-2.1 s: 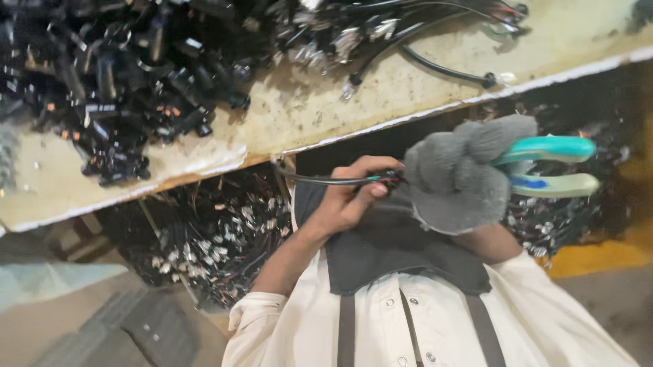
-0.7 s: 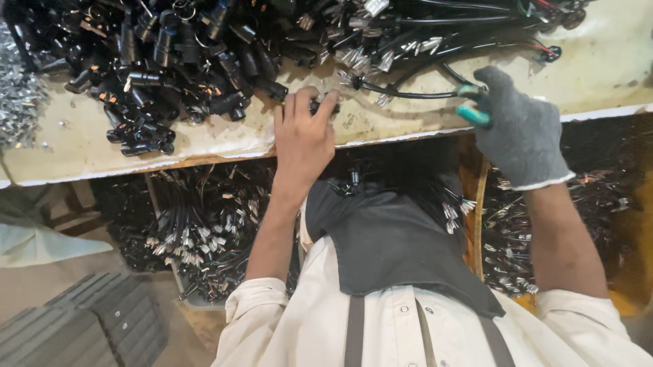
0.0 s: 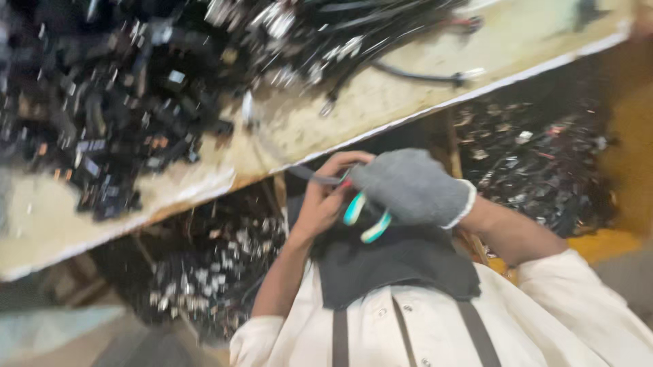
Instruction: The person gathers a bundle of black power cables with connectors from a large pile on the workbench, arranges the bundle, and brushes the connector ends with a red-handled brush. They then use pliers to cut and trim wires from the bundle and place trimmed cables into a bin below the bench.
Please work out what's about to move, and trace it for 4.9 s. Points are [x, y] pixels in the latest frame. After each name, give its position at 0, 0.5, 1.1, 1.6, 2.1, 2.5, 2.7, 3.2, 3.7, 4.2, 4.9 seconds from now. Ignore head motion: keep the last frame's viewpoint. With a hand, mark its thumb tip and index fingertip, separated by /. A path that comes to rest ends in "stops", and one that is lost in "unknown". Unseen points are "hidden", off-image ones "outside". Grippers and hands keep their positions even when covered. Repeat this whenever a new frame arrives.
teal-handled pliers: [369, 212] [438, 174] [442, 38] [375, 113] [379, 106] [390, 106] [386, 108] [380, 143] [383, 146] [423, 142] [332, 182]
black cable with connectors: [301, 171] [296, 198] [388, 190] hidden hidden hidden hidden hidden hidden hidden hidden
black cable with connectors: hidden hidden hidden [327, 93] [324, 85] [332, 84] [329, 85] [324, 118] [296, 161] [301, 162] hidden
black key switch barrel: [345, 178] [338, 191] [333, 196] hidden hidden hidden hidden hidden hidden hidden hidden
black key switch barrel: hidden hidden hidden hidden [228, 117] [204, 122] [274, 183] [327, 174] [324, 167] [331, 180] hidden
left hand: [357, 180]/[367, 162] [350, 195]/[350, 180] [335, 203]/[328, 182] [216, 142]/[194, 120] [227, 130]/[225, 107] [194, 134]/[184, 101] [271, 185]/[276, 166] [326, 175]/[331, 164] [332, 170]/[336, 159] [339, 179]/[336, 161] [302, 123]/[294, 82]
right hand: [371, 194]/[355, 177] [422, 178]/[417, 176] [449, 36]/[455, 15] [365, 117]/[378, 100] [365, 114]/[392, 87] [375, 112]/[400, 81] [371, 113]/[396, 82] [358, 148]/[362, 142] [352, 174]/[358, 162] [383, 154]/[382, 139] [329, 205]/[314, 180]

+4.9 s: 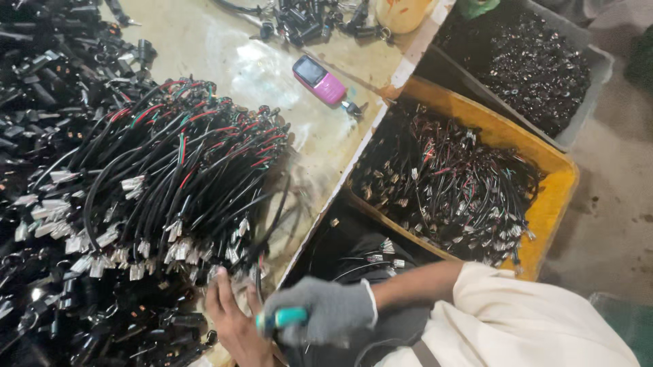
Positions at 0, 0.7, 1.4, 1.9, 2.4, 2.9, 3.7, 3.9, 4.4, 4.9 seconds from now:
teal-handled pliers: [286, 319] [280, 292] [418, 203] [394, 214] [300, 237] [302, 173] [297, 248] [282, 257] [322, 319] [314, 292]
black cable with connectors: [278, 214] [292, 204] hidden hidden hidden hidden hidden hidden hidden hidden
black cable with connectors: hidden hidden [345, 166] [340, 152] [275, 238] [266, 217] [278, 267] [275, 267] [278, 324] [276, 311]
black key switch barrel: hidden hidden hidden hidden [193, 349] [175, 313] [288, 321] [300, 305] [305, 311] [295, 308]
left hand: [251, 286]/[224, 265] [297, 233]/[284, 218] [321, 255]/[318, 229] [294, 180]/[288, 169] [210, 341]/[197, 331] [199, 327]/[189, 314] [298, 315]/[293, 307] [309, 305]/[306, 295] [318, 306]/[319, 294] [303, 303]/[304, 297]
right hand: [295, 339]/[270, 328] [291, 296]/[278, 287] [378, 212]/[379, 204] [350, 222]/[351, 208] [299, 230]/[277, 214] [301, 172]/[296, 160] [301, 242]/[292, 233] [291, 242]/[280, 235] [324, 310]/[309, 309] [308, 300]/[301, 288]

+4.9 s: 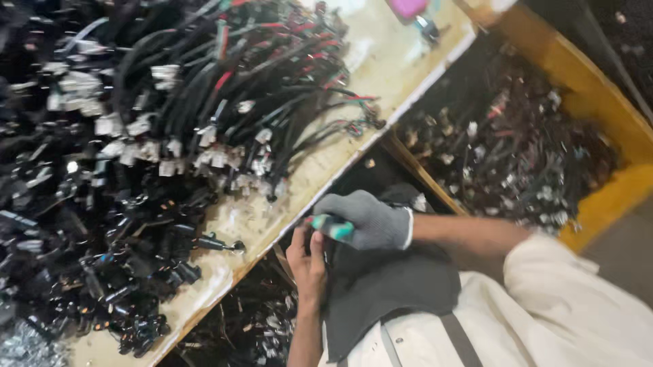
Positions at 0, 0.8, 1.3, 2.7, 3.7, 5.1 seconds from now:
teal-handled pliers: [333, 227] [314, 109] [306, 150] [332, 164] [377, 201] [370, 131]
black cable with connectors: [291, 232] [359, 219] hidden hidden hidden hidden
black cable with connectors: hidden hidden [267, 154] [289, 169] [299, 250] hidden
black cable with connectors: hidden hidden hidden [305, 146] [305, 146] [324, 138]
black key switch barrel: [309, 234] [319, 248] hidden hidden hidden hidden
black key switch barrel: [209, 243] [209, 243] [224, 221] [280, 233] [297, 237] hidden
left hand: [318, 232]/[320, 227] [324, 254]/[316, 224] [228, 231]/[212, 222] [331, 228]/[323, 208] [341, 232]/[343, 218] [250, 243]/[253, 215]
right hand: [326, 233]/[320, 221] [327, 99]/[316, 89] [310, 138]/[315, 134] [335, 165]/[331, 144] [358, 236]/[349, 211] [368, 136]/[372, 113]

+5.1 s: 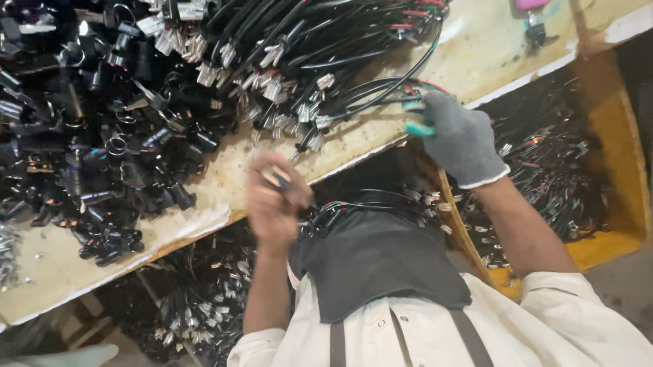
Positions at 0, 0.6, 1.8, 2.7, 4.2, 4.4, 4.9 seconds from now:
teal-handled pliers: [420, 116] [442, 171] [443, 131] [368, 133] [350, 233] [353, 207] [472, 196]
black cable with connectors: [367, 105] [370, 128] [352, 151] hidden hidden hidden hidden
black cable with connectors: hidden hidden hidden [336, 123] [265, 191] [285, 214] [325, 212]
black key switch barrel: [278, 181] [339, 205] [355, 213] hidden hidden hidden hidden
black key switch barrel: hidden [241, 170] [241, 170] [232, 176] [325, 217] [334, 213] [362, 218]
left hand: [267, 190]/[275, 160] [351, 202]/[356, 206] [361, 229]/[356, 190] [238, 176]/[212, 166] [321, 209]/[332, 192] [332, 200]/[339, 196] [367, 223]/[369, 205]
right hand: [415, 120]/[431, 97] [418, 166]/[415, 163] [395, 149]/[402, 148] [377, 124]/[369, 109] [347, 236]/[333, 216] [344, 220]/[342, 196] [458, 213]/[448, 205]

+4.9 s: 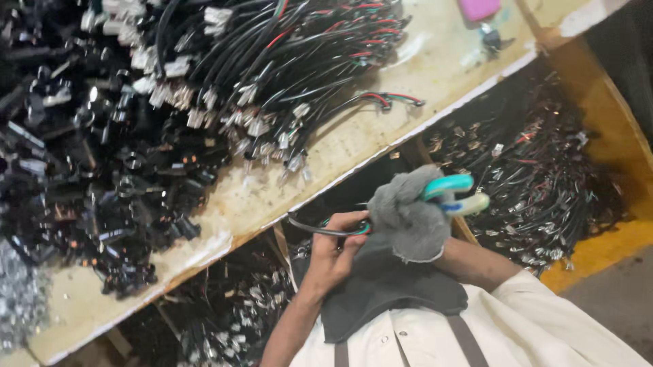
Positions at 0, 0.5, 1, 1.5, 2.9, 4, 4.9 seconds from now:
teal-handled pliers: [447, 197] [455, 163] [373, 129] [387, 178] [454, 178] [409, 101] [429, 166]
black cable with connectors: [347, 105] [347, 105] [333, 126] [306, 160] [289, 213] [336, 194] [336, 194]
black cable with connectors: hidden hidden [353, 101] [353, 101] [353, 101] [348, 100] [340, 134]
black key switch barrel: hidden hidden hidden [235, 188] [346, 233] [336, 238] hidden
left hand: [363, 237]/[364, 219] [382, 236]/[379, 210] [221, 165]/[222, 146] [236, 190]/[227, 172] [333, 218]/[355, 217] [329, 297]/[341, 270] [344, 239]/[331, 216]
right hand: [436, 214]/[427, 208] [436, 178]/[429, 184] [384, 131]/[388, 120] [368, 190]/[364, 178] [395, 208]/[394, 201] [418, 108]/[423, 98] [419, 156]/[402, 159]

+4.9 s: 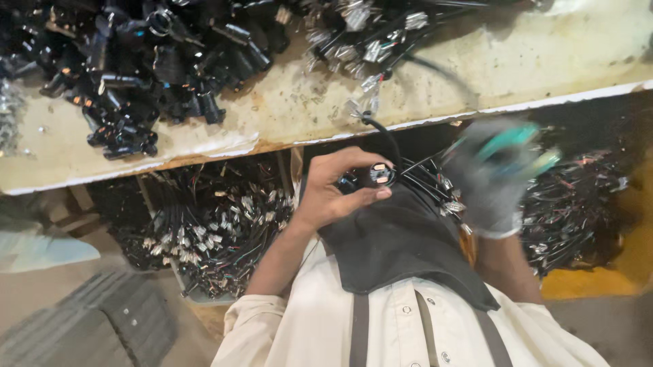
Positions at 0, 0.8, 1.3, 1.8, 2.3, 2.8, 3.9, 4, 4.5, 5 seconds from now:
teal-handled pliers: [515, 153] [469, 164] [447, 199] [556, 178] [432, 29] [513, 35] [439, 93] [467, 82] [450, 159] [516, 95]
black cable with connectors: [444, 73] [435, 89] [431, 101] [416, 111] [441, 157] [422, 148] hidden hidden hidden hidden
black cable with connectors: hidden hidden hidden hidden hidden hidden [443, 27] [448, 27] [418, 79] [411, 79]
black key switch barrel: [375, 174] [395, 175] [397, 187] [394, 201] hidden hidden hidden hidden hidden hidden
black key switch barrel: hidden hidden hidden hidden hidden hidden [244, 55] [313, 108] [387, 166] [384, 175]
left hand: [385, 192]/[386, 163] [408, 184]/[410, 151] [409, 196]/[409, 165] [408, 216]/[414, 182] [407, 248]/[455, 198] [390, 200]/[402, 187] [276, 71]/[235, 28] [326, 119]/[326, 81] [398, 170]/[400, 141] [393, 183]/[397, 149]
right hand: [513, 138]/[483, 133] [423, 164]/[436, 154] [426, 185]/[432, 166] [438, 185]/[448, 184] [412, 48]/[413, 45] [521, 30]/[522, 25] [435, 100]/[462, 80] [455, 81]/[470, 65] [421, 150]/[428, 141] [461, 111]/[458, 108]

